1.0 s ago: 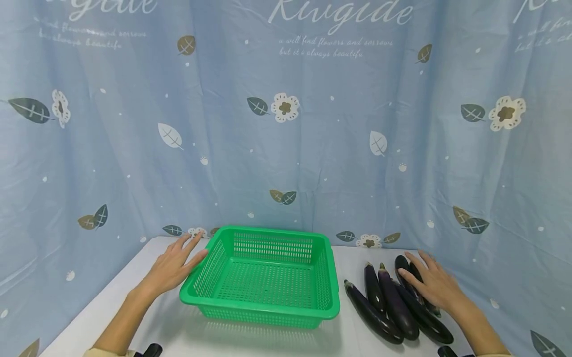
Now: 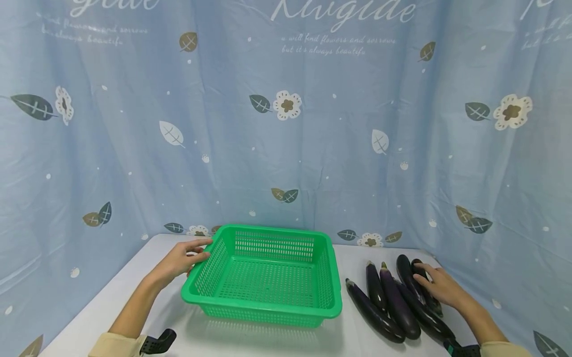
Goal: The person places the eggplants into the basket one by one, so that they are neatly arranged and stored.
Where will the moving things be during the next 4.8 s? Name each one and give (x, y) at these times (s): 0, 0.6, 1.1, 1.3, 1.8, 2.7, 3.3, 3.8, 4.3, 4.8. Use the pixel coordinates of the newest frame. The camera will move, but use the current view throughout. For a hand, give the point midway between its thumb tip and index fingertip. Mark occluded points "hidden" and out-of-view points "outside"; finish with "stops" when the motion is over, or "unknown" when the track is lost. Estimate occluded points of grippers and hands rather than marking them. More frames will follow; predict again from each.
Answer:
small dark purple eggplant: (426, 285) (426, 285) (426, 285) (426, 285) (426, 284) (426, 282) (425, 275) (418, 268) (407, 261) (398, 257)
right hand: (416, 271) (416, 276) (419, 279) (419, 279) (419, 280) (420, 275) (418, 266) (412, 259) (401, 254) (391, 250)

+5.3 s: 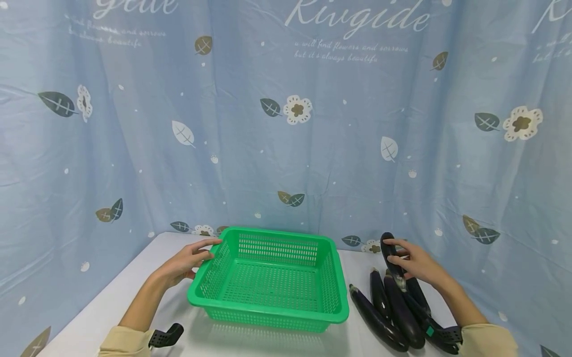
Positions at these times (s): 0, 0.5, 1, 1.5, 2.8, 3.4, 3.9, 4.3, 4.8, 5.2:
small dark purple eggplant: (393, 260) (385, 258) (375, 255) (366, 252) (330, 244) (312, 245) (303, 246) (296, 250) (285, 253) (276, 256)
right hand: (386, 252) (379, 249) (369, 246) (360, 242) (323, 235) (306, 236) (296, 238) (288, 241) (276, 245) (268, 247)

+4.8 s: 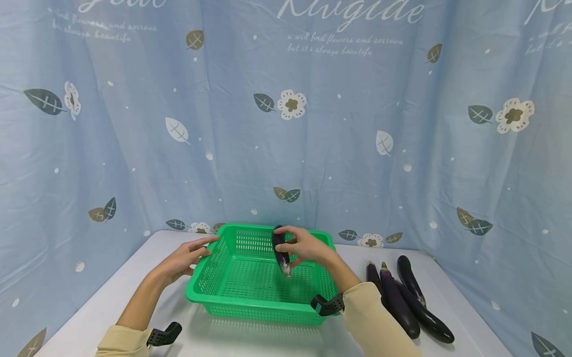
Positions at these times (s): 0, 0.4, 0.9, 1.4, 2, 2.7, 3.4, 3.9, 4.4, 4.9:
small dark purple eggplant: (282, 250) (273, 253) (263, 258) (257, 262) (248, 264) (240, 266) (240, 269) (241, 273) (239, 277) (232, 278)
right hand: (273, 242) (264, 244) (255, 249) (247, 253) (238, 254) (229, 258) (229, 262) (231, 267) (230, 274) (229, 276)

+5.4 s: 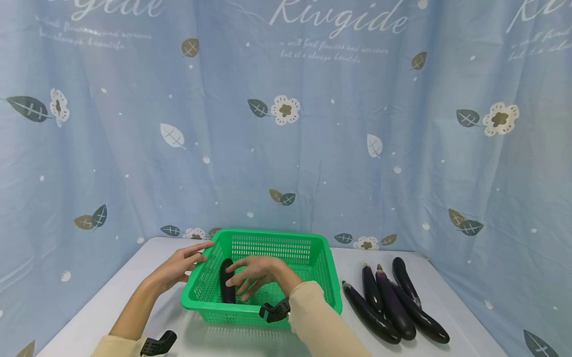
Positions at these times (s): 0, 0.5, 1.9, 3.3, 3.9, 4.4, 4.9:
right hand: (223, 280) (238, 276) (328, 260) (392, 257) (400, 270) (401, 281) (403, 282)

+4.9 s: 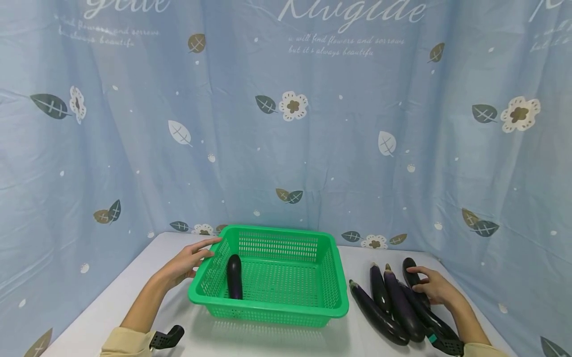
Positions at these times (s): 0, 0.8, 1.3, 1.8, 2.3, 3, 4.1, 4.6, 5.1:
small dark purple eggplant: (416, 282) (416, 282) (420, 283) (419, 277) (409, 270) (385, 261) (343, 248) (328, 247) (313, 251)
right hand: (412, 283) (413, 283) (418, 281) (416, 275) (408, 266) (386, 259) (341, 244) (328, 243) (311, 246)

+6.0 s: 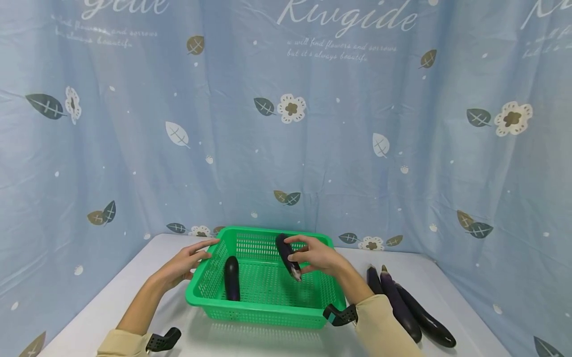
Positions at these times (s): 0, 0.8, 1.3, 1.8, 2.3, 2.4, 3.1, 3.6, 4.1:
small dark purple eggplant: (288, 257) (278, 261) (271, 259) (263, 260) (262, 263) (262, 263) (258, 270) (255, 270) (252, 272)
right hand: (285, 251) (272, 256) (265, 254) (258, 255) (256, 258) (255, 259) (252, 264) (250, 267) (245, 268)

